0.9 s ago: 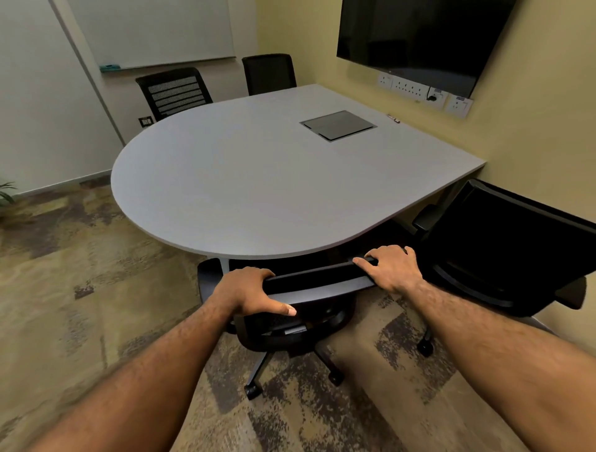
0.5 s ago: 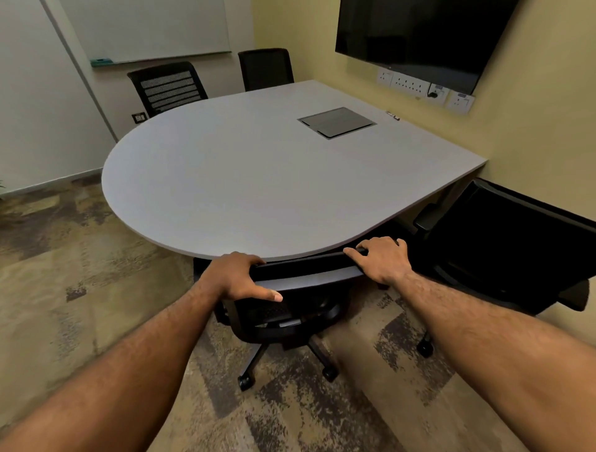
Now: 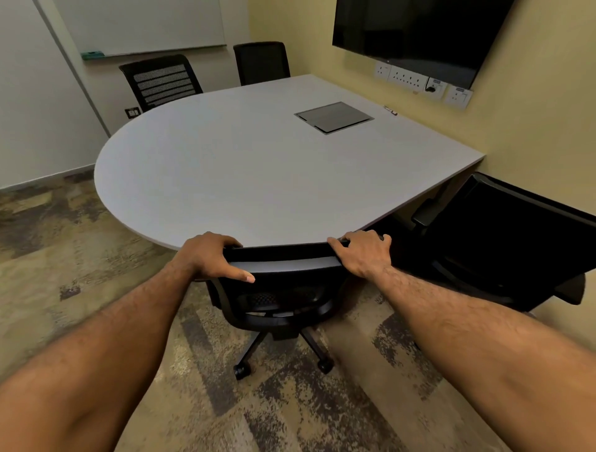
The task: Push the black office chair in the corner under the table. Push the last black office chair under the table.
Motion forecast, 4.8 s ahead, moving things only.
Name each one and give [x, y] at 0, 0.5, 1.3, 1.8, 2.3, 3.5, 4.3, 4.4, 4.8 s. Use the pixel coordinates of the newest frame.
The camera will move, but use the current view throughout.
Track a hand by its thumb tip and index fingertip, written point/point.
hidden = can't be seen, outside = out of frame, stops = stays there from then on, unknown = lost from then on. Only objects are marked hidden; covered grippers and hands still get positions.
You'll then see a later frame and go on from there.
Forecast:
black office chair: [281, 289] [280, 281] [285, 274] [291, 273] [297, 263] stops
black office chair: [503, 250] [503, 250] [503, 250] [503, 250] [503, 250] [525, 240] [516, 242] [517, 244] [518, 249]
left hand: [258, 276]/[246, 248] [253, 265]/[234, 236] [276, 256]/[252, 235] [282, 248]/[264, 227] [377, 236]/[363, 224] [522, 192]/[504, 177] [533, 189]/[492, 190] [533, 192]/[493, 191] [534, 203]/[490, 201]
right hand: [330, 235]/[344, 244] [327, 247]/[336, 237] [343, 229]/[353, 217] [360, 240]/[372, 222] [442, 259]/[451, 243] outside [594, 212]/[591, 229] outside/[593, 229] outside/[594, 231]

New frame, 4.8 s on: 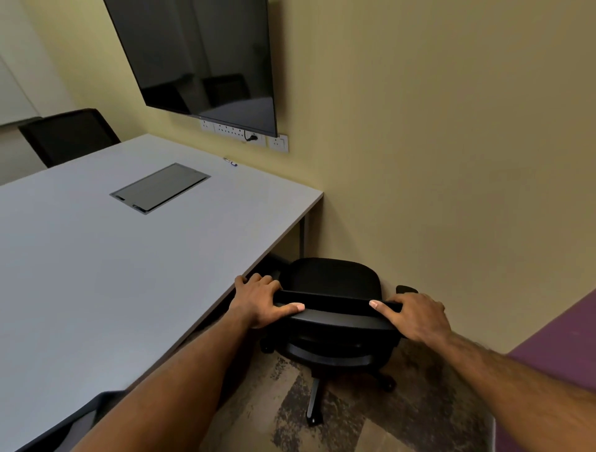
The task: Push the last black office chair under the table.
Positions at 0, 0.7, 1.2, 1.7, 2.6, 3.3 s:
black office chair: [335, 328] [329, 334] [307, 323] [303, 302] [306, 265] [294, 258]
left hand: [302, 303]/[277, 294] [310, 343]/[280, 322] [299, 319]/[270, 311] [292, 293]/[266, 287] [308, 244]/[279, 252] [292, 236]/[272, 243]
right hand: [372, 301]/[385, 300] [379, 272]/[384, 280] [345, 253]/[356, 264] [329, 242]/[339, 245] [318, 209]/[321, 211] [312, 201]/[315, 206]

